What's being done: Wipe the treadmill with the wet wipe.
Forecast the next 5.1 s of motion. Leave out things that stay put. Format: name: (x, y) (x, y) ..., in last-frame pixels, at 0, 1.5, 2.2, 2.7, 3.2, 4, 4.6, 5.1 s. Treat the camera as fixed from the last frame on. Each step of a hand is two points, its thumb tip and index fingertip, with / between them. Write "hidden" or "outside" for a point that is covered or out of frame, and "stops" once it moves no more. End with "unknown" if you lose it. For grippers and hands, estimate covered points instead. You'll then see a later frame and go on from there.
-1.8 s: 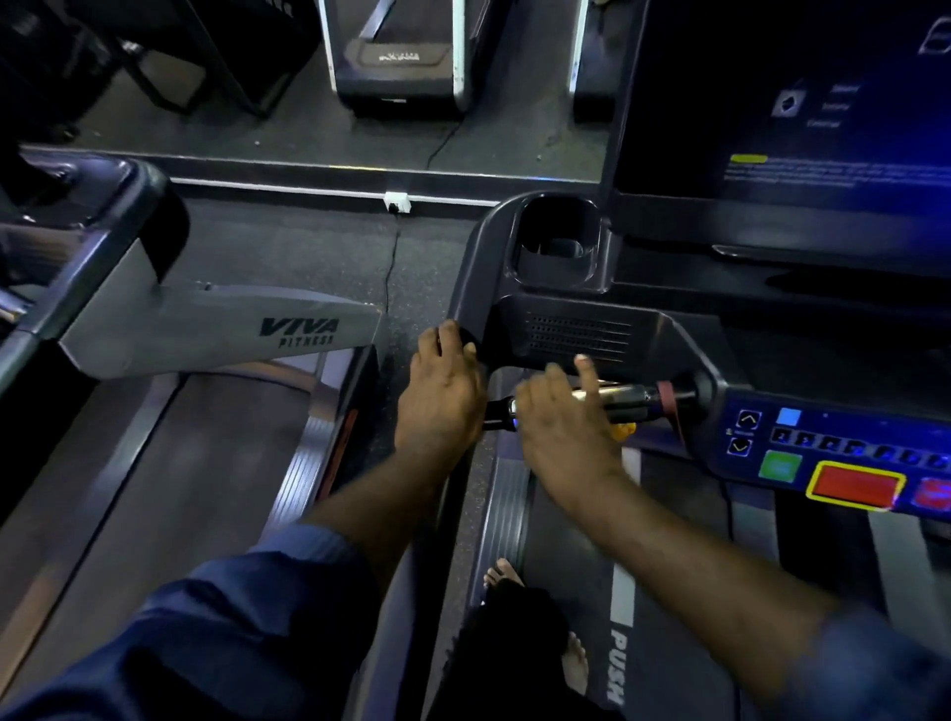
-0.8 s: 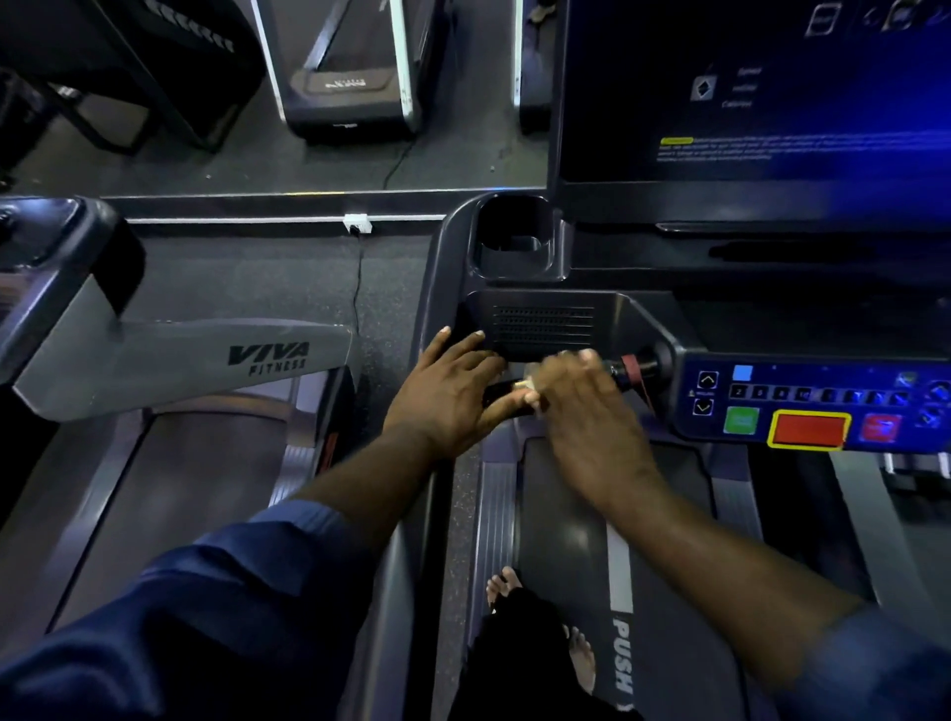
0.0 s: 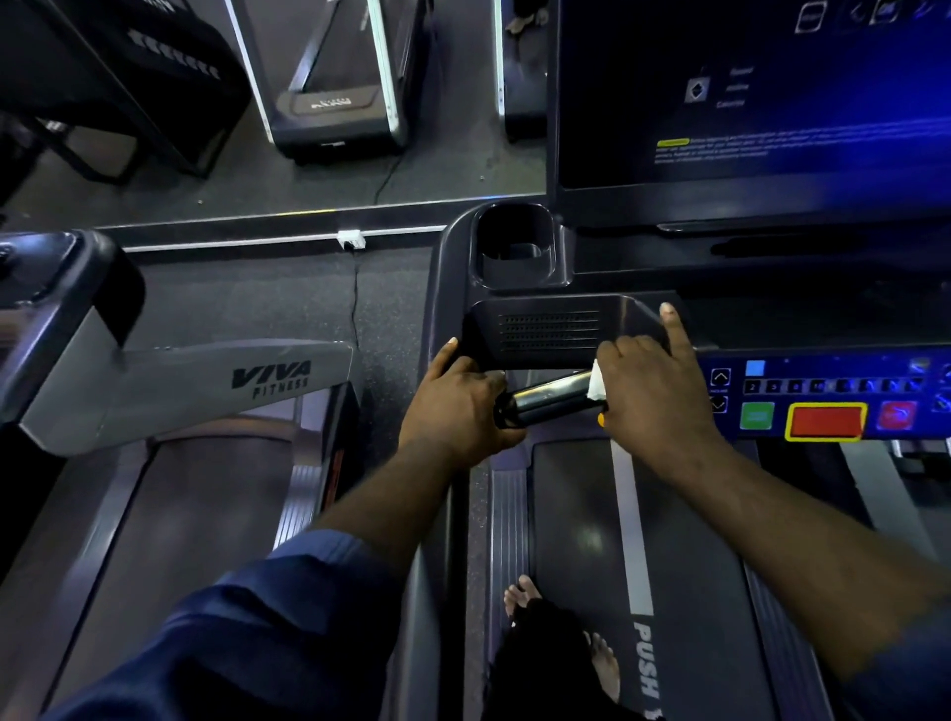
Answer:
white wet wipe: (597, 382) (586, 383) (586, 371) (594, 397) (588, 396) (604, 391) (650, 348) (617, 374)
left hand: (527, 426)/(500, 403) (526, 423)/(501, 398) (546, 442)/(498, 348) (554, 432)/(506, 363) (532, 430)/(504, 363) (530, 430)/(503, 375) (626, 421)/(574, 368) (566, 481)/(496, 411)
right hand: (620, 418)/(615, 370) (609, 422)/(589, 359) (544, 444)/(549, 370) (631, 422)/(605, 357) (624, 417)/(604, 370) (609, 414)/(612, 357) (692, 375)/(653, 343) (665, 399)/(603, 383)

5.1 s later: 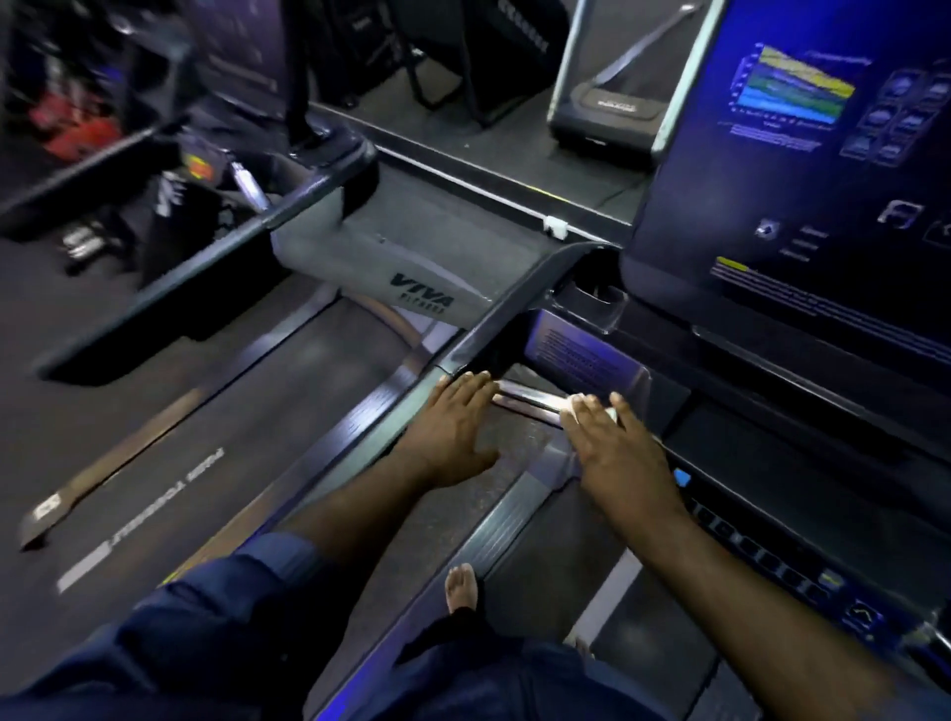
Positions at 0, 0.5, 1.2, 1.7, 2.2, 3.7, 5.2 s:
white wet wipe: (574, 406) (505, 383) (439, 362) (440, 373) (435, 371) (407, 400) (347, 463)
left hand: (496, 451)/(487, 377) (415, 465)/(391, 425) (408, 443)/(392, 406) (419, 439)/(392, 427) (418, 438)/(389, 429) (366, 510)/(332, 476) (290, 569)/(264, 519)
right hand: (591, 444)/(563, 407) (514, 366)/(514, 371) (455, 379)/(445, 349) (447, 436)/(447, 369) (440, 408)/(438, 353) (379, 450)/(401, 391) (333, 494)/(349, 436)

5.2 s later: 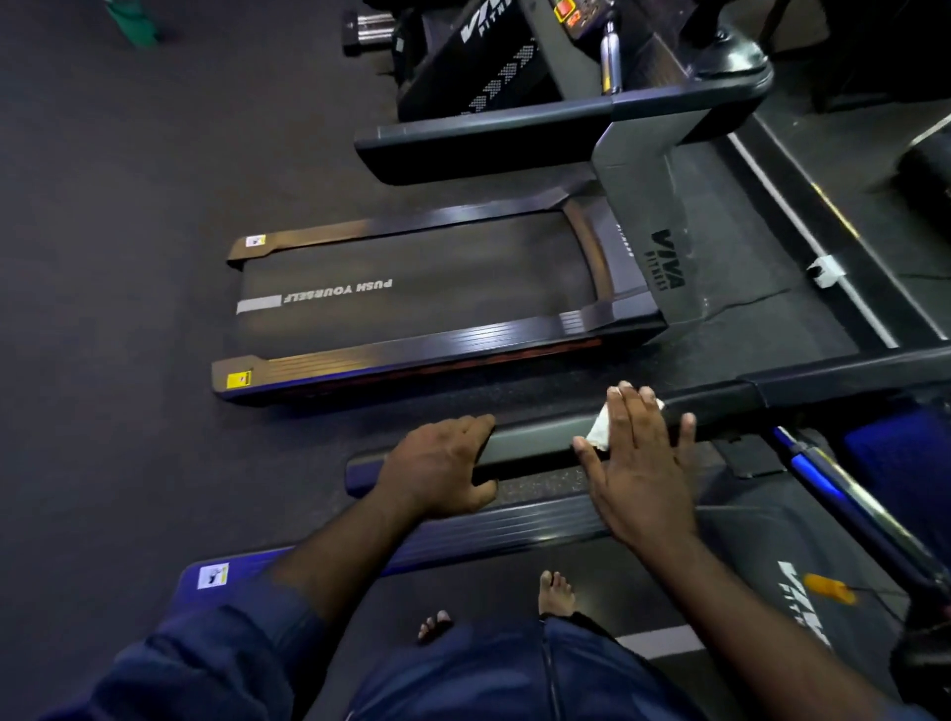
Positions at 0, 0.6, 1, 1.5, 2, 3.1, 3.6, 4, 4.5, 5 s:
white wet wipe: (606, 422) (522, 436) (467, 450) (399, 459) (366, 465) (404, 442) (382, 434) (436, 427) (567, 410) (622, 395)
left hand: (499, 477)/(491, 412) (489, 485)/(487, 420) (423, 494)/(405, 434) (387, 508)/(386, 451) (386, 500)/(381, 459) (340, 397)/(394, 435) (392, 377)/(427, 452) (437, 376)/(453, 456) (540, 349)/(544, 433) (613, 334)/(609, 408)
right hand: (579, 443)/(619, 395) (491, 508)/(532, 428) (439, 520)/(479, 438) (377, 542)/(405, 456) (362, 531)/(377, 448) (345, 441)/(403, 459) (323, 447)/(379, 449) (382, 416)/(440, 444) (518, 405)/(552, 425) (592, 378)/(624, 414)

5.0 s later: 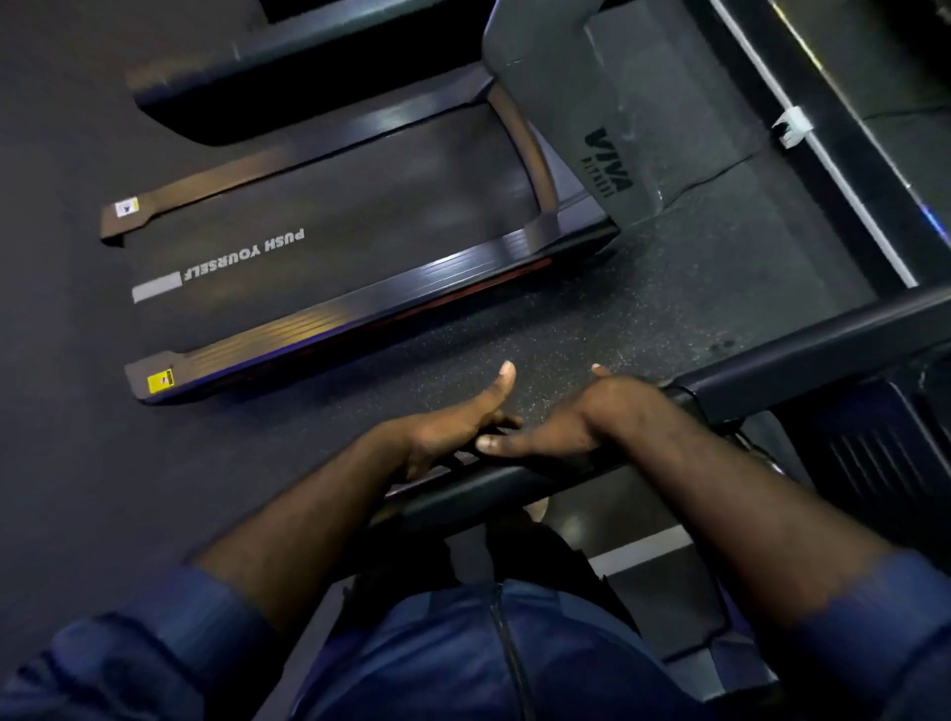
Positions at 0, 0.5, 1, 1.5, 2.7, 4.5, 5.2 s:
white wet wipe: (533, 438) (604, 403) (669, 465) (648, 479) (532, 503) (344, 588) (209, 633)
left hand: (511, 363)/(529, 429) (579, 436)/(565, 455) (590, 469)/(534, 448) (595, 470)/(532, 454) (588, 493)/(529, 459) (391, 582)/(392, 514) (384, 572)/(385, 516)
right hand: (484, 445)/(547, 436) (595, 418)/(594, 399) (627, 464)/(653, 451) (621, 488)/(651, 451) (547, 543)/(573, 479) (338, 621)/(387, 561) (263, 717)/(267, 573)

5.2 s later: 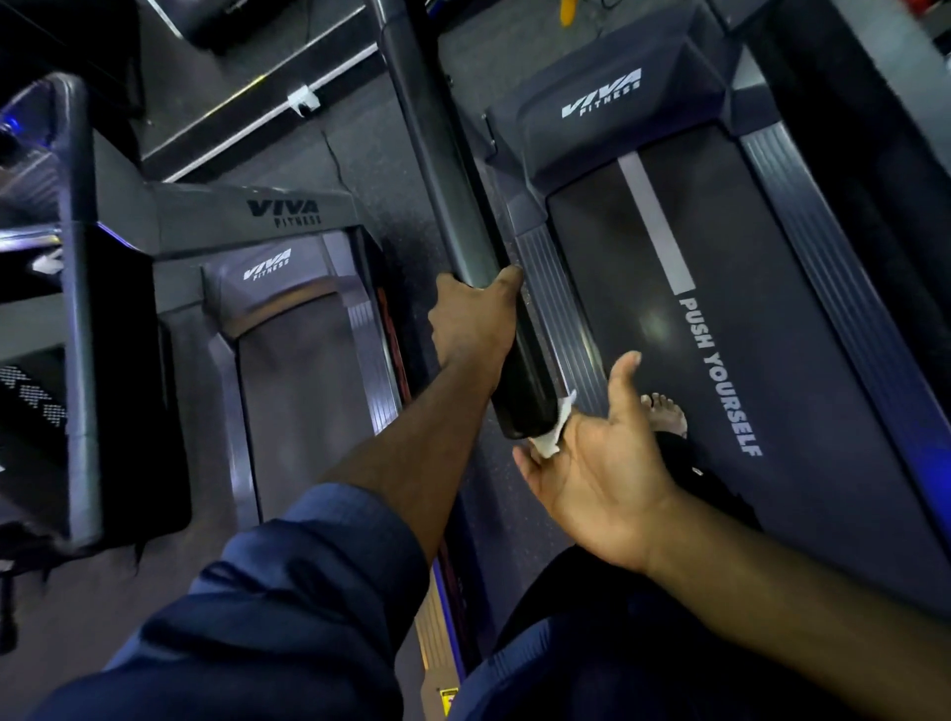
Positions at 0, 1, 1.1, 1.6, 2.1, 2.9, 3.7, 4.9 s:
white wet wipe: (553, 428) (553, 358) (531, 284) (484, 156) (494, 114) (511, 46) outside hidden
left hand: (512, 267)/(471, 279) (512, 261)/(460, 277) (516, 249)/(457, 276) (464, 104)/(424, 170) (458, 100)/(419, 130) (468, 59)/(387, 43) outside outside
right hand: (620, 348)/(508, 382) (544, 245)/(500, 350) (531, 186)/(487, 296) (483, 87)/(452, 200) (469, 45)/(443, 157) (508, 38)/(482, 47) outside outside

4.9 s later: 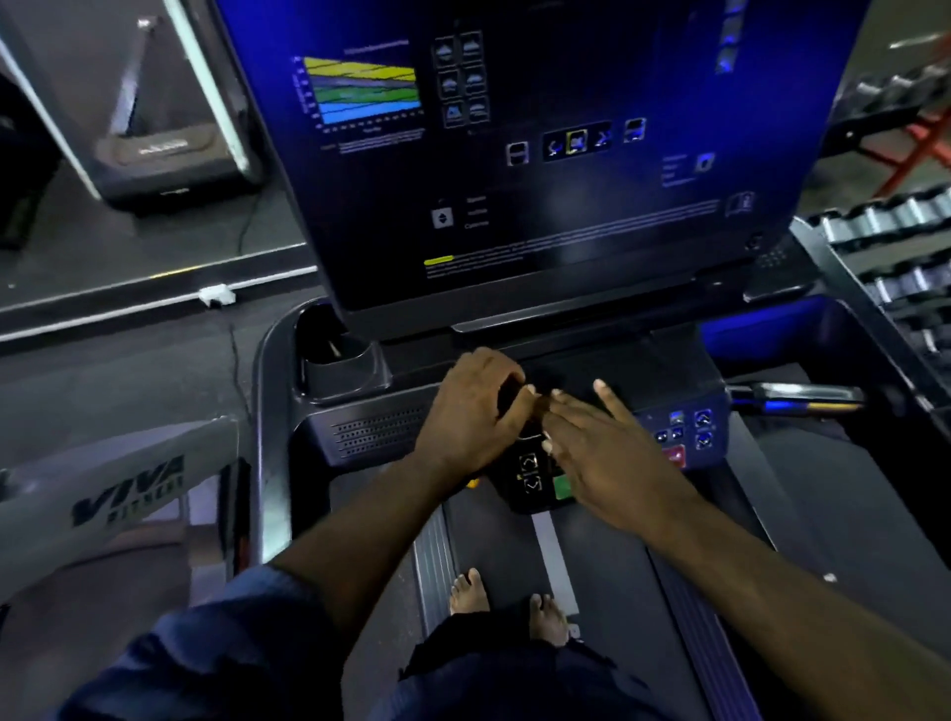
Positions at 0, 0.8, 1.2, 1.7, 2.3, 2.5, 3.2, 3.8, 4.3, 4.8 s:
white wet wipe: hidden (527, 485) (525, 474) (529, 493) (544, 463) (517, 454) (568, 478) (565, 454) (614, 418) (635, 426)
left hand: (527, 386)/(516, 385) (516, 521)/(493, 391) (518, 513)/(514, 397) (518, 515)/(510, 402) (520, 515)/(509, 402) (511, 507)/(510, 399) (527, 519)/(510, 399) (520, 518)/(509, 403) (525, 520)/(510, 401) (602, 425)/(579, 385)
right hand: (550, 443)/(535, 411) (499, 561)/(532, 484) (489, 547)/(526, 471) (499, 557)/(531, 487) (511, 512)/(548, 445) (491, 490)/(530, 419) (521, 551)/(569, 485) (512, 520)/(571, 459) (556, 479)/(609, 423) (574, 502)/(625, 435)

